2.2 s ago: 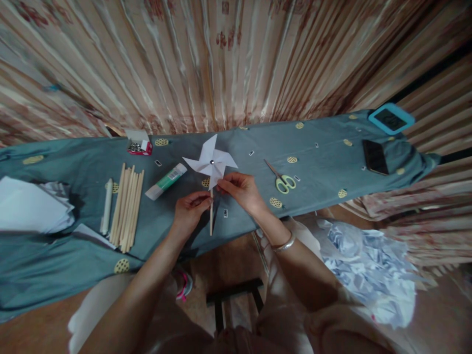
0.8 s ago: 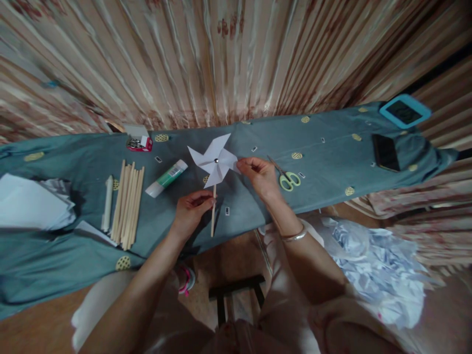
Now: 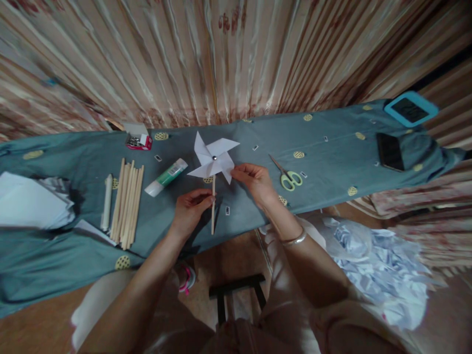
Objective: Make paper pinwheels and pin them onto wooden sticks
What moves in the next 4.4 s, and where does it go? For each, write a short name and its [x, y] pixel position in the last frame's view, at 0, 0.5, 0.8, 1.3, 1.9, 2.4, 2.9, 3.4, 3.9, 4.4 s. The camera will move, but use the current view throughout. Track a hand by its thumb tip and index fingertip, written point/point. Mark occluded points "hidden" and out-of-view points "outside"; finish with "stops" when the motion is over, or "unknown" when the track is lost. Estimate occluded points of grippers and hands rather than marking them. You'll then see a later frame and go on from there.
white paper pinwheel on wooden stick: [215, 164] [214, 165] [214, 166] [212, 165] [197, 149] [189, 145] [183, 143] [180, 145] [180, 150] [184, 156]
right hand: [228, 172]/[233, 175] [222, 176]/[229, 182] [218, 179]/[226, 184] [212, 180]/[221, 187] [229, 163]/[234, 173] [226, 164]/[231, 168] [217, 172]/[223, 177] [206, 180]/[214, 186] [200, 184]/[211, 188] [201, 185]/[213, 187]

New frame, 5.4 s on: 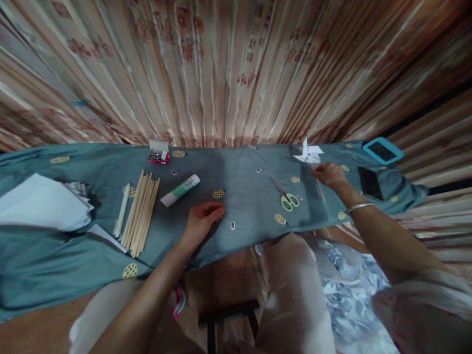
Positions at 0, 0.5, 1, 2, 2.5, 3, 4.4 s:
white paper pinwheel on wooden stick: [310, 158] [314, 156] stops

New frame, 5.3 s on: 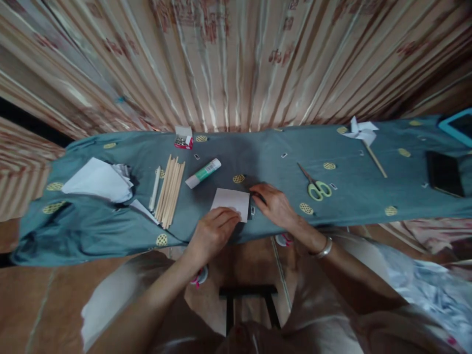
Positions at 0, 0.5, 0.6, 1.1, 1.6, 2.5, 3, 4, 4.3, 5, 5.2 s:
white square paper sheet: [231, 205] [251, 208] [249, 206] [247, 206] [243, 204] [243, 204] [245, 204] [247, 205] [245, 207] [250, 207] [252, 207]
left hand: [237, 223]/[243, 220] [253, 227]/[257, 222] [248, 223]/[251, 219] [239, 220]/[242, 207] [249, 239]/[256, 217] [250, 241]/[255, 218] [249, 241]/[253, 218] [224, 243]/[232, 231] [227, 230]/[229, 215] [241, 209]/[237, 191] [239, 207]/[235, 185]
right hand: [255, 197]/[248, 193] [264, 216]/[259, 217] [261, 214]/[257, 215] [256, 201]/[253, 205] [253, 198]/[252, 202] [251, 196]/[253, 201] [249, 205]/[249, 195] [266, 200]/[261, 191] [256, 207]/[252, 204] [266, 209]/[256, 211] [268, 212]/[260, 213]

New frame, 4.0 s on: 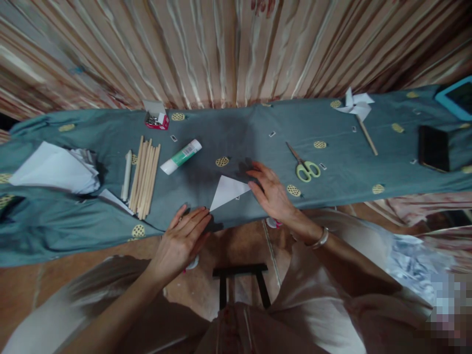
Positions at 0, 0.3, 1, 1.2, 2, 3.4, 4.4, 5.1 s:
white square paper sheet: [229, 191] [227, 193] [231, 193] [233, 192] [237, 190] [238, 188] stops
left hand: [205, 232]/[213, 218] [206, 217]/[209, 202] [223, 195]/[219, 176] [221, 193]/[216, 169] [212, 191]/[223, 182] [224, 194]/[224, 188] [232, 210]/[244, 197] [233, 211]/[245, 199]
right hand: [250, 184]/[245, 175] [239, 192]/[235, 189] [250, 194]/[240, 196] [252, 197]/[243, 198] [257, 195]/[249, 197] [254, 192]/[251, 186] [253, 192]/[245, 191] [251, 200]/[242, 200]

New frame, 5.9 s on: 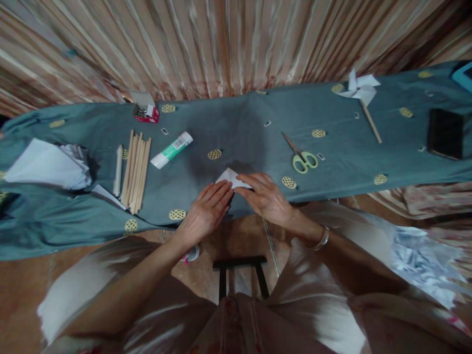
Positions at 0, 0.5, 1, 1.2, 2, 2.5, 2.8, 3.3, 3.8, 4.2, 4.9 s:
left hand: [227, 206]/[237, 191] [226, 207]/[236, 189] [220, 196]/[223, 186] [220, 195]/[223, 193] [219, 184]/[218, 178] [218, 182]/[221, 179] [218, 182]/[222, 179] [218, 181]/[222, 179] [220, 181]/[222, 180] [222, 185]/[228, 185] [222, 203]/[230, 191]
right hand: [243, 193]/[233, 192] [243, 191]/[233, 190] [243, 191]/[236, 187] [241, 192]/[236, 193] [240, 179]/[245, 184] [240, 178]/[245, 183] [240, 177]/[246, 183] [240, 176]/[245, 183] [240, 177]/[245, 182] [238, 190]/[229, 194] [247, 193]/[236, 195]

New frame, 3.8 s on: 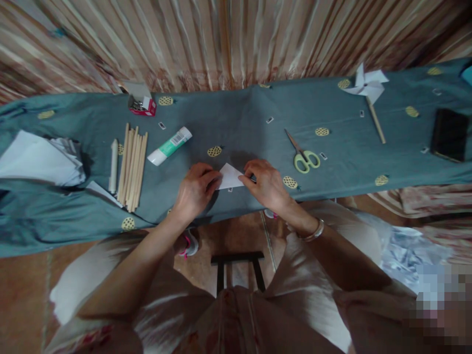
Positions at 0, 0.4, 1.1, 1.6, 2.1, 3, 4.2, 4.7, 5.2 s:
white square paper sheet: [229, 177] [229, 175] [230, 177] [229, 179] [229, 179] [220, 175] [213, 134] [179, 117] [163, 108]
green-handled scissors: [302, 154] [302, 154] [302, 154] [302, 154] [302, 154] [302, 154] hidden [237, 166] [231, 162]
left hand: [219, 180]/[222, 178] [222, 184]/[227, 183] [222, 202]/[230, 190] [204, 206]/[213, 193] [197, 201]/[205, 192] [218, 179]/[210, 189] [204, 141]/[204, 146] [175, 124]/[171, 134] [171, 116]/[161, 123]
right hand: [241, 176]/[245, 181] [238, 189]/[228, 193] [247, 193]/[236, 194] [262, 190]/[251, 190] [260, 182]/[251, 178] [243, 169]/[238, 165] unknown

